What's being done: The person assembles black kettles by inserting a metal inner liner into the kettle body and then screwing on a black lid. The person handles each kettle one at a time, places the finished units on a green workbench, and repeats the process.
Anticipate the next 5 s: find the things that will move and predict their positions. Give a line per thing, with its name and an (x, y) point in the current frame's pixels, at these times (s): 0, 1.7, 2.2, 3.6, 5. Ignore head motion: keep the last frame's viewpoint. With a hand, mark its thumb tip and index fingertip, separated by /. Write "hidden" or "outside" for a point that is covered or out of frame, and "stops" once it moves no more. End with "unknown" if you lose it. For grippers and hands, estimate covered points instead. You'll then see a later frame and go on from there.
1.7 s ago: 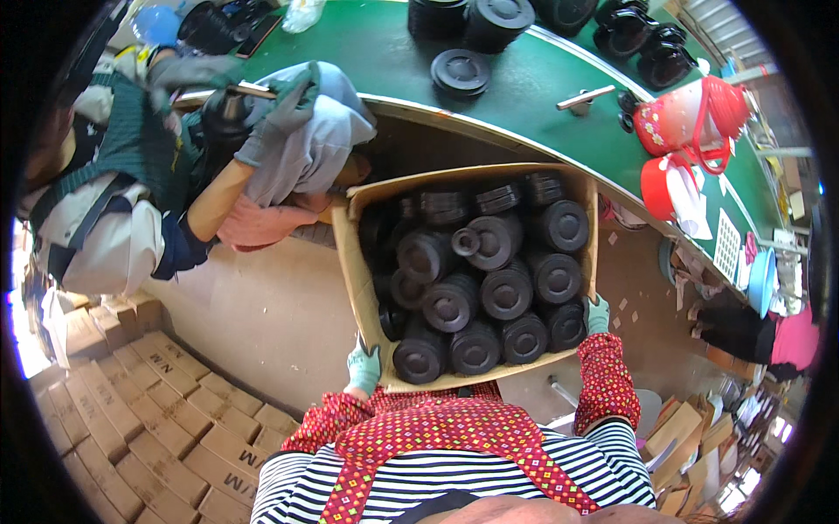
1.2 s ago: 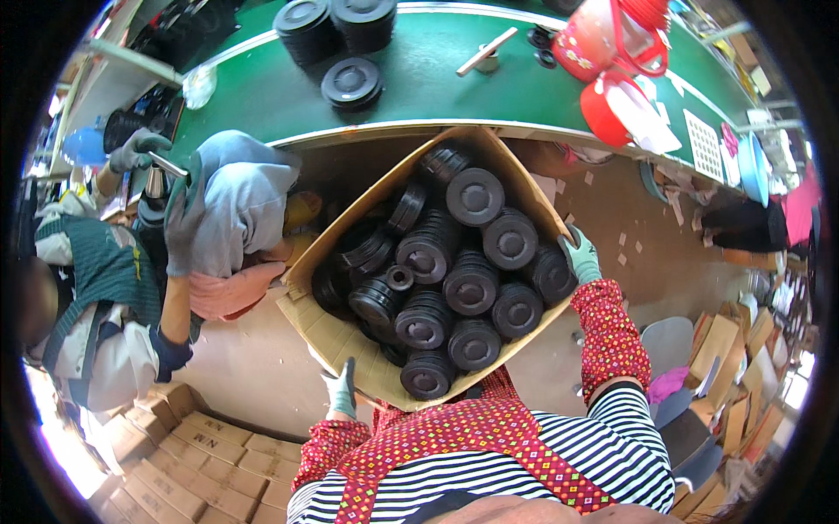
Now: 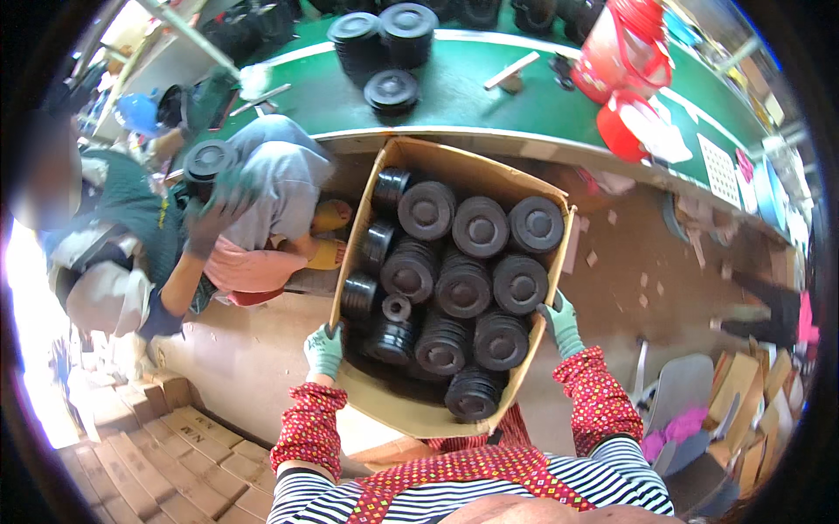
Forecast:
left hand: (340, 324)/(332, 331) (354, 389)/(364, 390) (288, 405)/(292, 410) (254, 391)/(256, 388) (264, 364)/(268, 362)
right hand: (539, 307)/(545, 285) (462, 383)/(461, 378) (455, 396)/(469, 380) (384, 369)/(380, 344) (460, 363)/(461, 375)

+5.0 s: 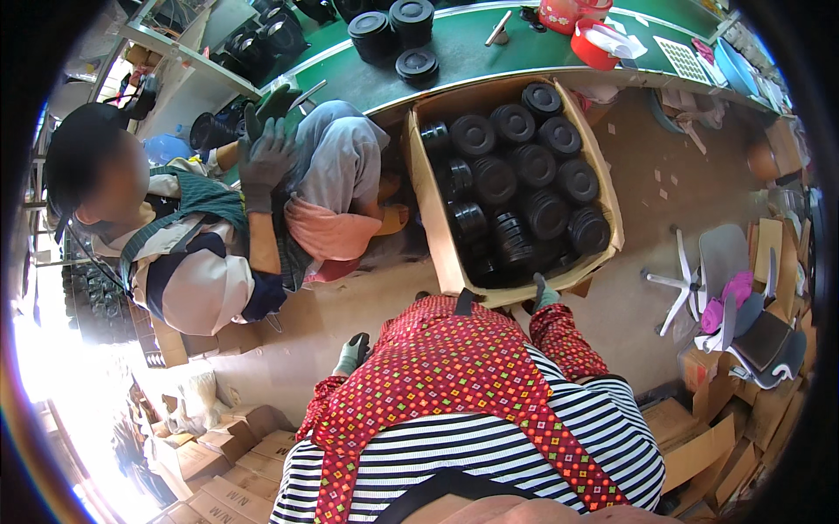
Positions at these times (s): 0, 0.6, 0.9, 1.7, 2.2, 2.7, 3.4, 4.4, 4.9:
left hand: (365, 334)/(367, 333) (387, 327)/(387, 325) (386, 333)/(388, 333) (366, 342)/(367, 339) (371, 322)/(375, 322) (373, 327)/(375, 328) (367, 331)/(368, 332) (360, 335)/(361, 334) (368, 327)/(365, 320)
right hand: (537, 273)/(539, 286) (562, 272)/(566, 273) (556, 264)/(557, 273) (498, 289)/(510, 270) (502, 283)/(516, 272) (507, 281)/(520, 269) (501, 277)/(513, 267) (501, 271)/(509, 269) (505, 274)/(521, 269)

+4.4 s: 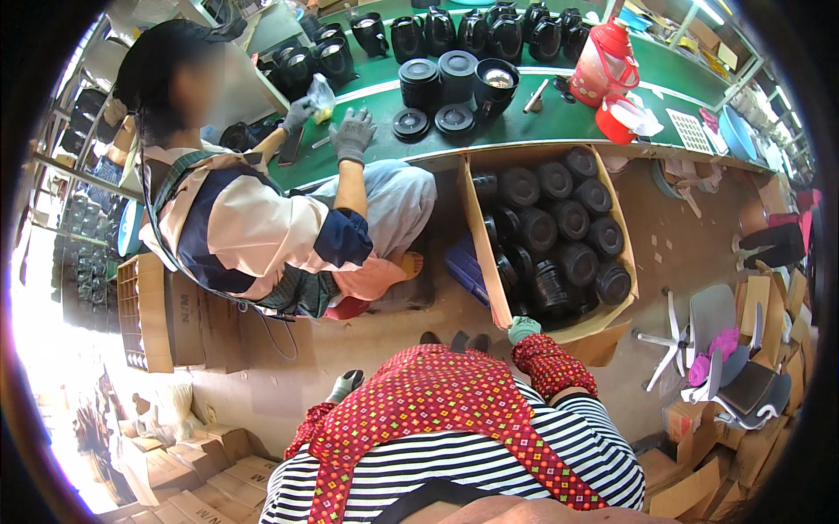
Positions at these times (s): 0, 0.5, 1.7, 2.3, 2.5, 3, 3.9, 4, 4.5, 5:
left hand: (361, 374)/(361, 374) (369, 368)/(365, 360) (418, 326)/(415, 316) (439, 320)/(432, 309) (440, 318)/(434, 306) (469, 291)/(464, 281) (418, 238)/(412, 240) (405, 218)/(401, 214) (340, 75)/(316, 59) (327, 58)/(325, 42)
right hand: (507, 327)/(515, 326) (511, 330)/(525, 326) (602, 327)/(611, 334) (590, 341)/(596, 346) (586, 341)/(589, 345) (586, 342)/(595, 344) (575, 266)/(598, 252) (573, 241)/(592, 225) (479, 61)/(474, 42) (381, 43)/(377, 29)

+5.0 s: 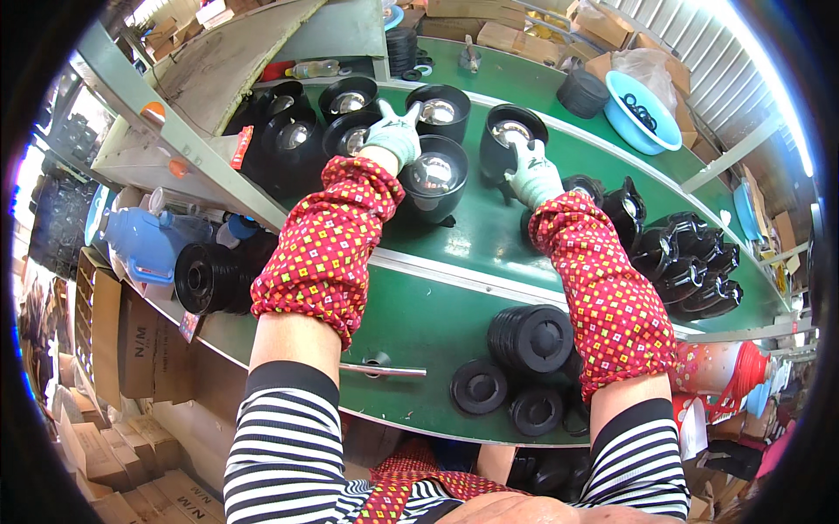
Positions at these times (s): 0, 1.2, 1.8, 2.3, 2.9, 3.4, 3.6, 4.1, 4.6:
bunch of three black kettles: (409, 144) (322, 374) outside outside (109, 463) (52, 330) (54, 262) (89, 198) (89, 195)
black kettle with metal liner: (513, 141) (685, 446) outside (205, 492) (93, 366) (62, 261) (71, 216) (94, 187) (89, 187)
left hand: (404, 145)/(414, 105) (304, 310)/(308, 248) outside outside (112, 467)/(107, 461) (51, 331)/(49, 326) (53, 262)/(54, 257) (89, 196)/(90, 191) (88, 198)/(90, 182)
right hand: (506, 173)/(512, 138) (681, 505)/(702, 490) outside (237, 513)/(226, 510) (104, 383)/(98, 377) (69, 274)/(66, 268) (77, 230)/(75, 224) (96, 207)/(97, 201) (92, 212)/(91, 196)

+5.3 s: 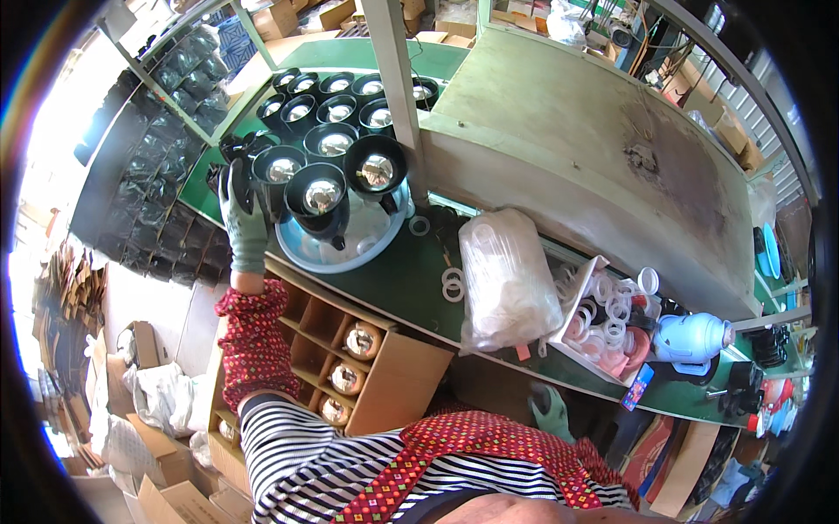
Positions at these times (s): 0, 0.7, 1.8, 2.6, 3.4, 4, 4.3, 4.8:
red cushion with gold emblem: (649, 452) (649, 452) (627, 444) (620, 440) (666, 431) hidden hidden hidden
left hand: (252, 187)/(236, 162) (490, 410)/(485, 389) (621, 437)/(595, 423) (606, 446)/(590, 440) (679, 410)/(686, 388) (685, 377)/(694, 366) (691, 381)/(701, 365) (685, 413)/(695, 393)
right hand: (530, 402)/(535, 385) (575, 497)/(583, 489) outside (672, 486)/(685, 482) (669, 484)/(682, 482) (662, 490)/(672, 495) (693, 452)/(699, 457) (730, 403)/(728, 404)

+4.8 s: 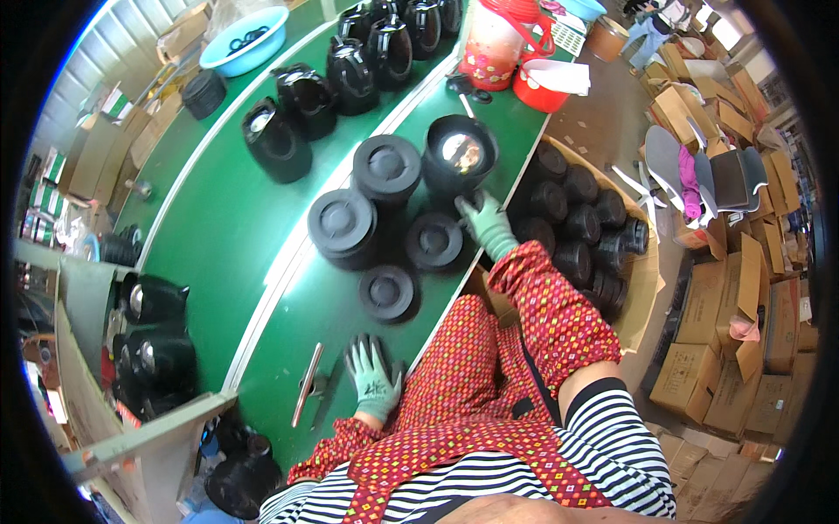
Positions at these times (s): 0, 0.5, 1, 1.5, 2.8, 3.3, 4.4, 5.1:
black kettle with metal liner: (458, 160) (536, 108) (503, 93) stops
black kettle with metal liner: (153, 299) (153, 299) (153, 299) (153, 299) (432, 350) (475, 393) (417, 365) (458, 370)
round black screw lid: hidden hidden hidden hidden hidden hidden (478, 346) (561, 400)
left hand: (400, 367)/(370, 339) (391, 381)/(365, 353) (400, 375)/(371, 346) (371, 347)/(338, 320) (411, 461)/(424, 452) (440, 427)/(456, 380) (396, 381)/(401, 357) (434, 413)/(425, 379)
right hand: (453, 200)/(463, 191) (540, 155)/(537, 150) (497, 121)/(502, 120) (545, 222)/(540, 210) (461, 369)/(435, 342) (535, 426)/(490, 368) (479, 386)/(484, 297) (567, 409)/(541, 349)

